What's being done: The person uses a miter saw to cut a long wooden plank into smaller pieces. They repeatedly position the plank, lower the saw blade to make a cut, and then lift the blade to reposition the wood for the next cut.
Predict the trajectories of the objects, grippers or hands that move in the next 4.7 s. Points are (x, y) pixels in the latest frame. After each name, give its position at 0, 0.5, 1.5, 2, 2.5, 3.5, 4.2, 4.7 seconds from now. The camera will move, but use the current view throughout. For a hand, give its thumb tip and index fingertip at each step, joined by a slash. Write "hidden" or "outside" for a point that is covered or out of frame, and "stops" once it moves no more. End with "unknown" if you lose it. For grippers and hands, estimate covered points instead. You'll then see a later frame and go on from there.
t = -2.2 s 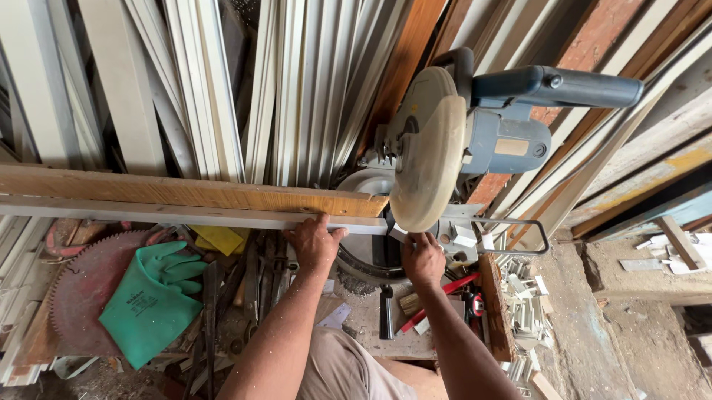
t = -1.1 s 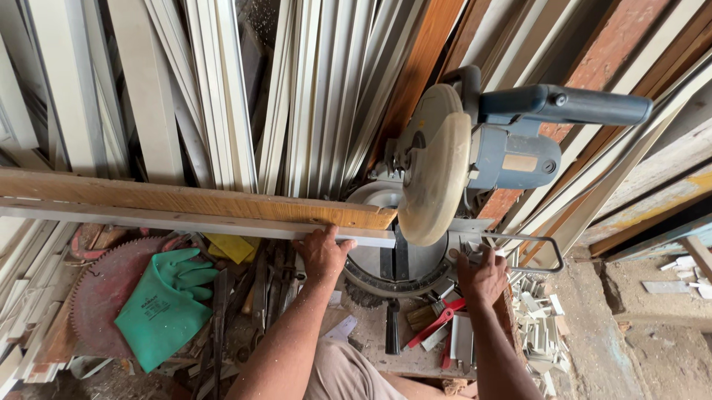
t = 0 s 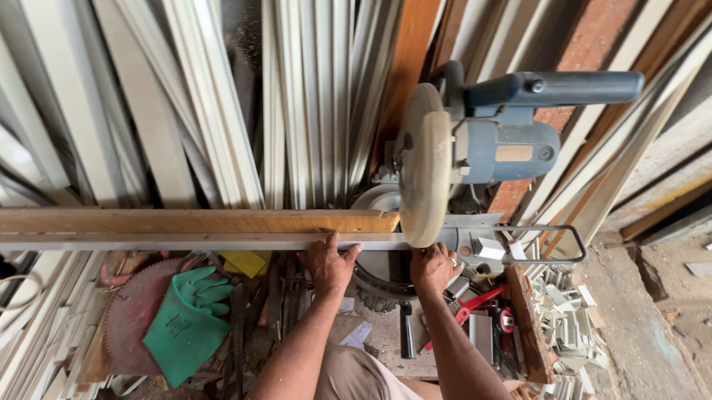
long white angle strip: (206, 241) (221, 240) (226, 241) (213, 244) (204, 245) (165, 243) (154, 238) (157, 241)
blue miter saw head with blade guard: (478, 147) (478, 147) (478, 147) (478, 147) (472, 147) (464, 188) (472, 194) (473, 197)
right hand: (412, 246)/(423, 246) (418, 245)/(423, 245) (418, 243)/(421, 245) (451, 238)/(456, 232) (500, 98)/(547, 100) (525, 221)/(521, 177) (529, 249)/(537, 207) (530, 252)/(539, 213)

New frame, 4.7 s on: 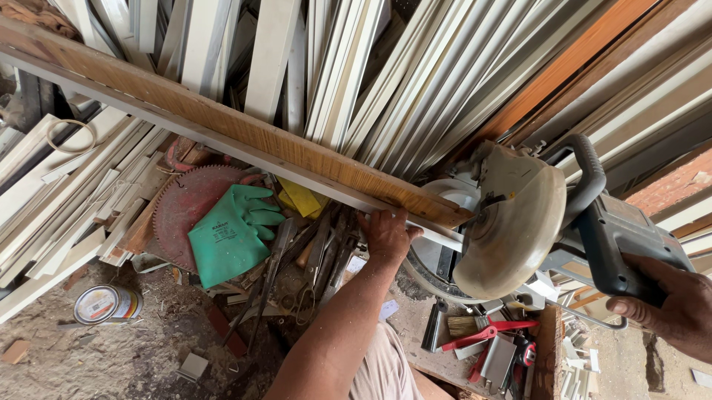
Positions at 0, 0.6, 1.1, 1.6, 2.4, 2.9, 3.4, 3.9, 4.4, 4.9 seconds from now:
blue miter saw head with blade guard: (562, 229) (560, 229) (559, 230) (559, 231) (558, 232) (557, 233) (555, 234) (553, 236) (551, 237) (590, 201)
right hand: (608, 306)/(625, 270) (604, 306)/(622, 273) (599, 306)/(620, 270) (598, 308)/(619, 270) (590, 310)/(614, 272) (587, 310)/(618, 274) (588, 316)/(614, 278) (583, 313)/(615, 275) (572, 313)/(602, 275) (658, 213)/outside

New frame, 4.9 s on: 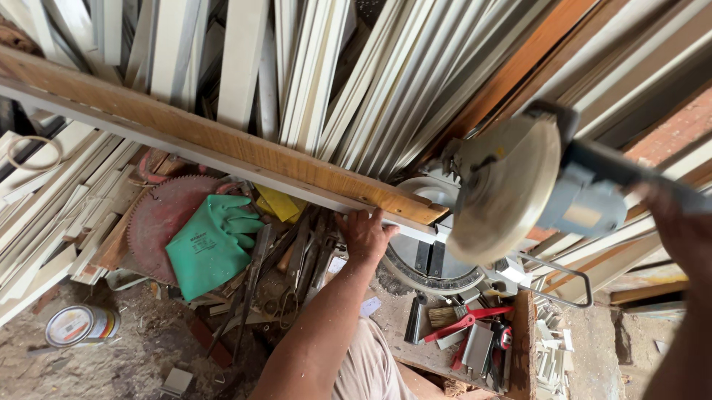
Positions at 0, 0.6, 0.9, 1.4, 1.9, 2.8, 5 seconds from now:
long white angle strip: (217, 161) (234, 167) (255, 176) (271, 183) (254, 174) (270, 176) (180, 166)
blue miter saw head with blade guard: (551, 187) (562, 171) stops
small white offcut: (443, 233) (443, 233) (471, 247) (525, 273) stops
left hand: (398, 231)/(380, 207) (399, 231)/(381, 206) (396, 231)/(381, 209) (397, 233)/(379, 212) (396, 233)/(379, 210) (398, 229)/(374, 204) (398, 234)/(359, 198)
right hand: (611, 194)/(662, 166) (476, 247)/(474, 251) (452, 241)/(467, 246) (537, 283)/(535, 282) (455, 263)/(455, 267) (456, 246)/(454, 246) (584, 173)/(598, 152)

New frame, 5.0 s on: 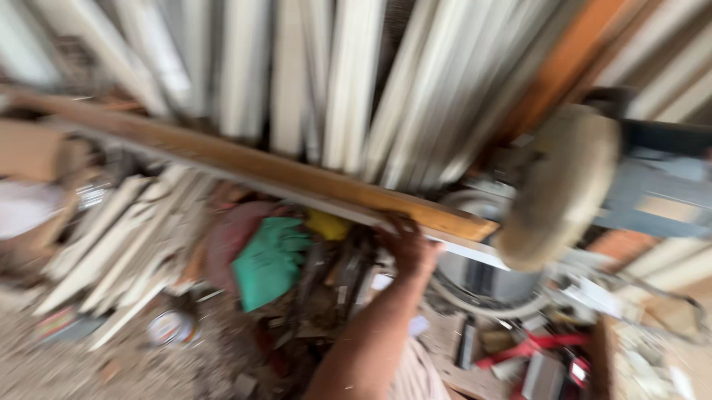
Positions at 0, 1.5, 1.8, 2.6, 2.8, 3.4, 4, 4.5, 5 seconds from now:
long white angle strip: (250, 184) (277, 184) (280, 181) (294, 188) (298, 191) (296, 187) (288, 184) stops
blue miter saw head with blade guard: (612, 183) (590, 227) (584, 226) (582, 228) (583, 231) (579, 230) (568, 229) (565, 231) (581, 217)
left hand: (447, 246)/(406, 211) (447, 240)/(426, 216) stops
right hand: (660, 178)/(680, 154) (632, 297)/(657, 262) (623, 293)/(647, 259) (605, 296)/(634, 271) (607, 298)/(630, 269) (596, 302)/(627, 275) (587, 304)/(613, 256) (577, 308)/(605, 258) (610, 270)/(632, 249)

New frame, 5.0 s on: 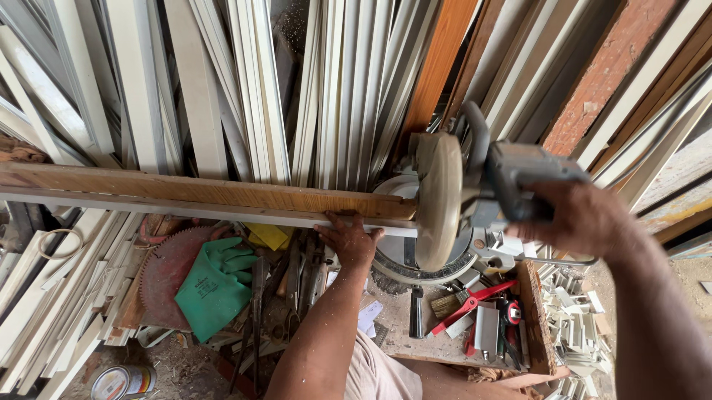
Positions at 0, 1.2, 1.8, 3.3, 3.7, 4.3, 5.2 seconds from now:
long white angle strip: (214, 211) (217, 209) (242, 211) (312, 219) (329, 222) (268, 216) (273, 217)
blue miter saw head with blade guard: (486, 187) (495, 126) stops
small white offcut: hidden (429, 226) (436, 227) (492, 235) (512, 238) (501, 242) (501, 242)
right hand: (512, 229)/(528, 206) (446, 233)/(452, 234) (448, 225)/(451, 224) (484, 239)/(504, 233) (497, 242)/(534, 227) (469, 257)/(476, 254) (412, 229)/(416, 230)

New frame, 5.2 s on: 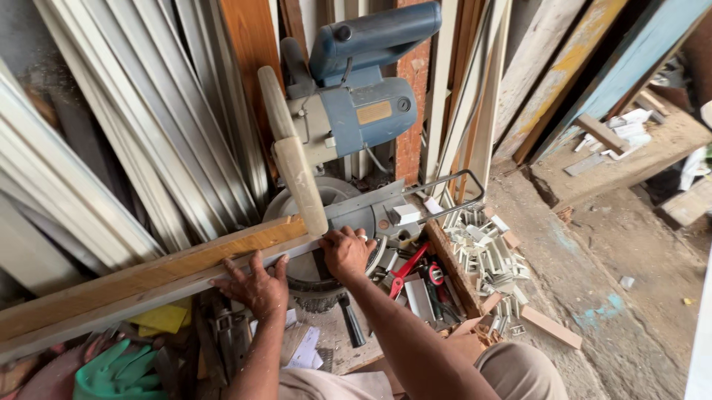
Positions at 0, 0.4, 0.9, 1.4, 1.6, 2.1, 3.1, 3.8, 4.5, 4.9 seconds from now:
long white angle strip: (165, 297) (128, 309) (129, 312) (161, 299) (168, 296) (138, 306) (178, 293) (118, 313) (101, 323) (97, 325)
blue miter saw head with blade guard: (339, 119) (339, 119) (339, 119) (339, 119) (339, 119) (339, 119) (339, 119) (339, 119) (338, 134) (344, 166)
right hand: (322, 242)/(327, 239) (341, 236)/(346, 235) (342, 237)/(348, 236) (384, 219)/(401, 193) (488, 213)/(486, 203) (340, 242)/(346, 236) (345, 237)/(350, 233) (336, 70)/(366, 28) (338, 72)/(360, 69) (369, 155)/(379, 136)

